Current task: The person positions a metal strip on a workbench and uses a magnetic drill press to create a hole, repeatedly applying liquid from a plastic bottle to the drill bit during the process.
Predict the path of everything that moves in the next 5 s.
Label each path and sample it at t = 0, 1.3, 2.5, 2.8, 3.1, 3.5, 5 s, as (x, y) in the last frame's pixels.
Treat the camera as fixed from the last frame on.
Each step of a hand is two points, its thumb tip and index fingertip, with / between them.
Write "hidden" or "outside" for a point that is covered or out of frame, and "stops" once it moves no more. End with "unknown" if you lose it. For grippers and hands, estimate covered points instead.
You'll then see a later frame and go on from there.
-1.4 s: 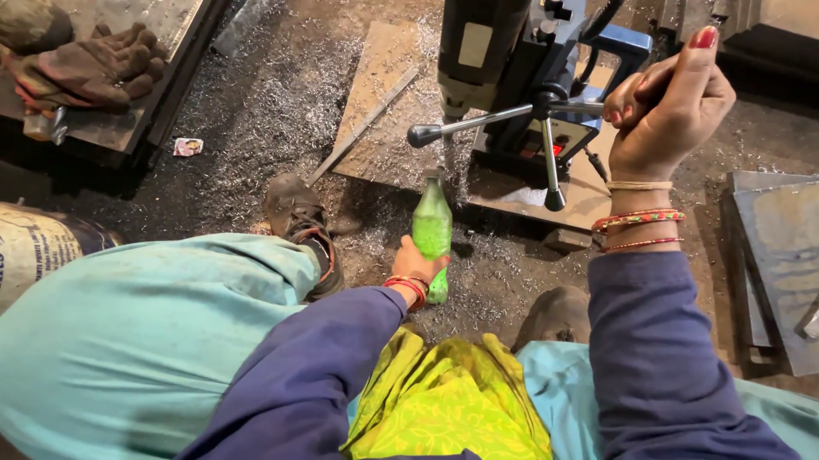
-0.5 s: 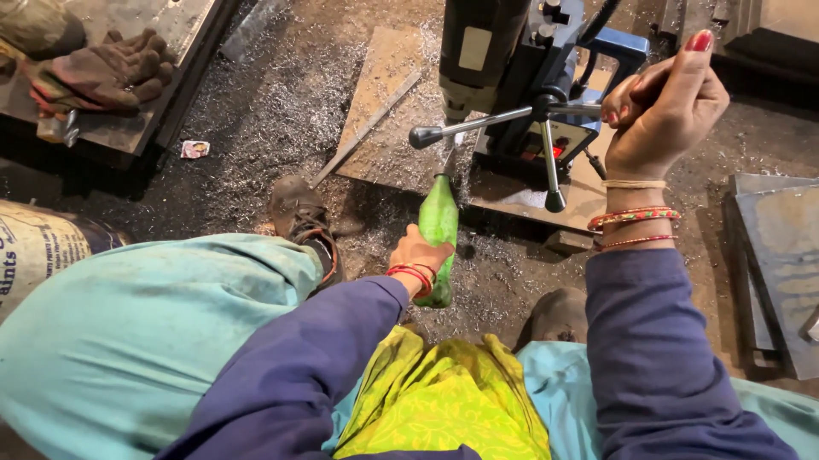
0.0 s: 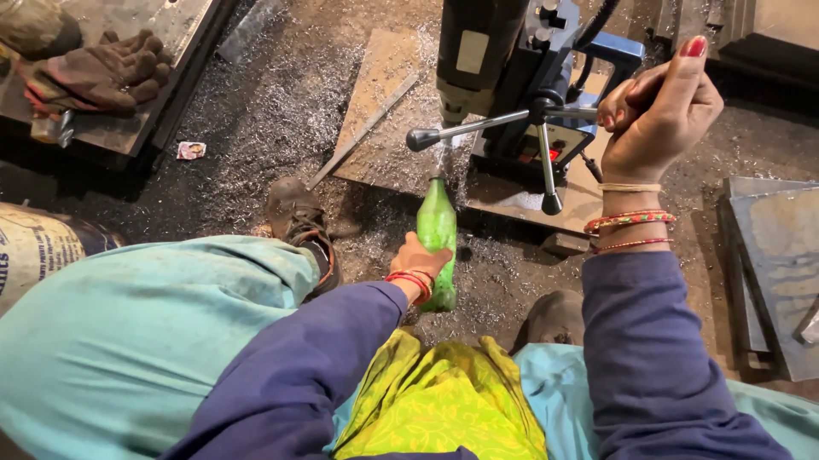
left hand: (450, 253)/(416, 244) (370, 338)/(369, 331) (371, 298)/(362, 284) (385, 352)/(378, 335) (385, 333)/(377, 327) (438, 317)/(445, 318) (432, 360)/(426, 359)

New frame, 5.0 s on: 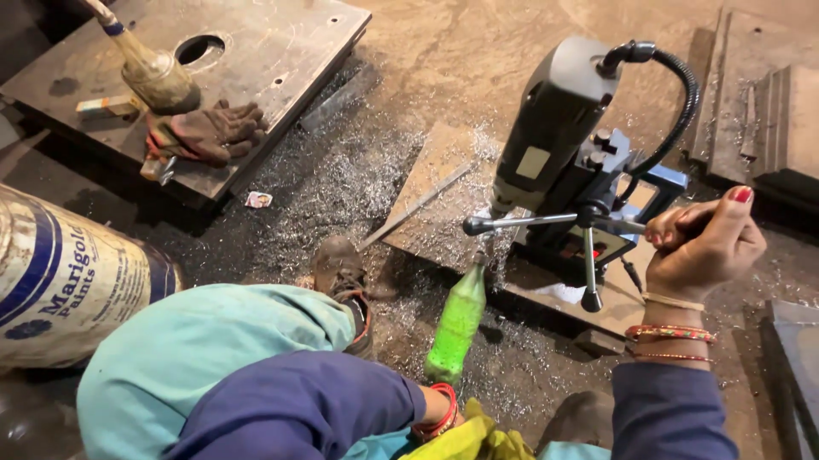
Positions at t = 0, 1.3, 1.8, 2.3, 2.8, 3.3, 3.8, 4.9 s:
left hand: (445, 433)/(439, 431) (470, 216)/(465, 208) (491, 234)/(480, 231) (501, 232)/(482, 231) (511, 234)/(493, 237) stops
right hand: (751, 193)/(690, 236) (766, 202)/(700, 238) (742, 197)/(684, 233) (746, 193)/(683, 233) stops

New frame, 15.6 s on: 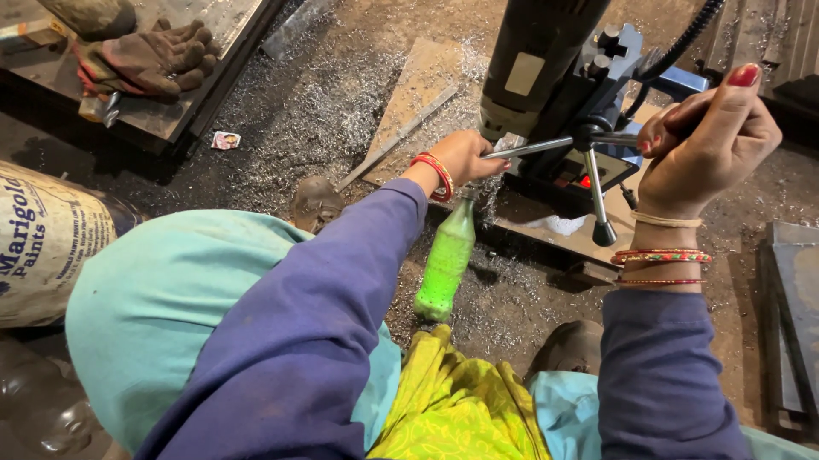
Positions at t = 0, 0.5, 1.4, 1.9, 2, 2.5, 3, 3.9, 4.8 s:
left hand: (508, 168)/(493, 171) (507, 169)/(492, 170) (506, 167)/(491, 168) (506, 168)/(491, 168) (506, 168)/(492, 168) (505, 168)/(492, 169) (505, 168)/(492, 168) (456, 154)/(436, 156) (463, 276)/(430, 259)
right hand: (753, 79)/(681, 144) (753, 81)/(681, 145) (747, 82)/(678, 142) (747, 83)/(678, 141) (748, 83)/(679, 142) (748, 81)/(679, 141) (749, 79)/(678, 142) (730, 67)/(667, 134) (741, 71)/(670, 131)

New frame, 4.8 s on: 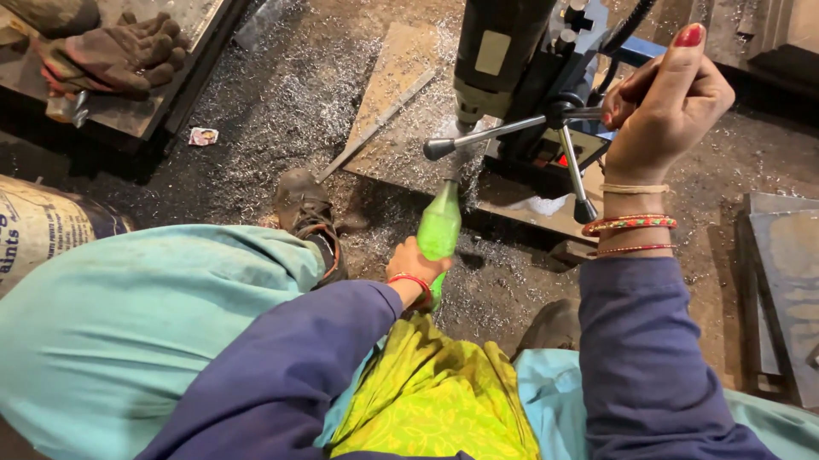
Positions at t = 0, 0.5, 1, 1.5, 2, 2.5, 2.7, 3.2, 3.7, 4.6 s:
green plastic bottle: (438, 240) (444, 243) (448, 243) (447, 244) (412, 235) (415, 236) (419, 248) stops
left hand: (450, 264)/(417, 249) (459, 253)/(427, 249) (461, 252)/(432, 251) (461, 255)/(430, 251) (429, 257)/(392, 242) (434, 252)/(394, 234) (418, 213)/(389, 198) (469, 152)/(456, 142) (460, 154)/(447, 155) (453, 162)/(437, 159)
right hand: (701, 39)/(638, 104) (702, 40)/(639, 106) (702, 42)/(640, 107) (694, 39)/(642, 101) (696, 39)/(638, 107) (688, 40)/(633, 107) (689, 38)/(634, 106) (691, 46)/(634, 100) (649, 60)/(613, 103) (584, 184)/(567, 216)

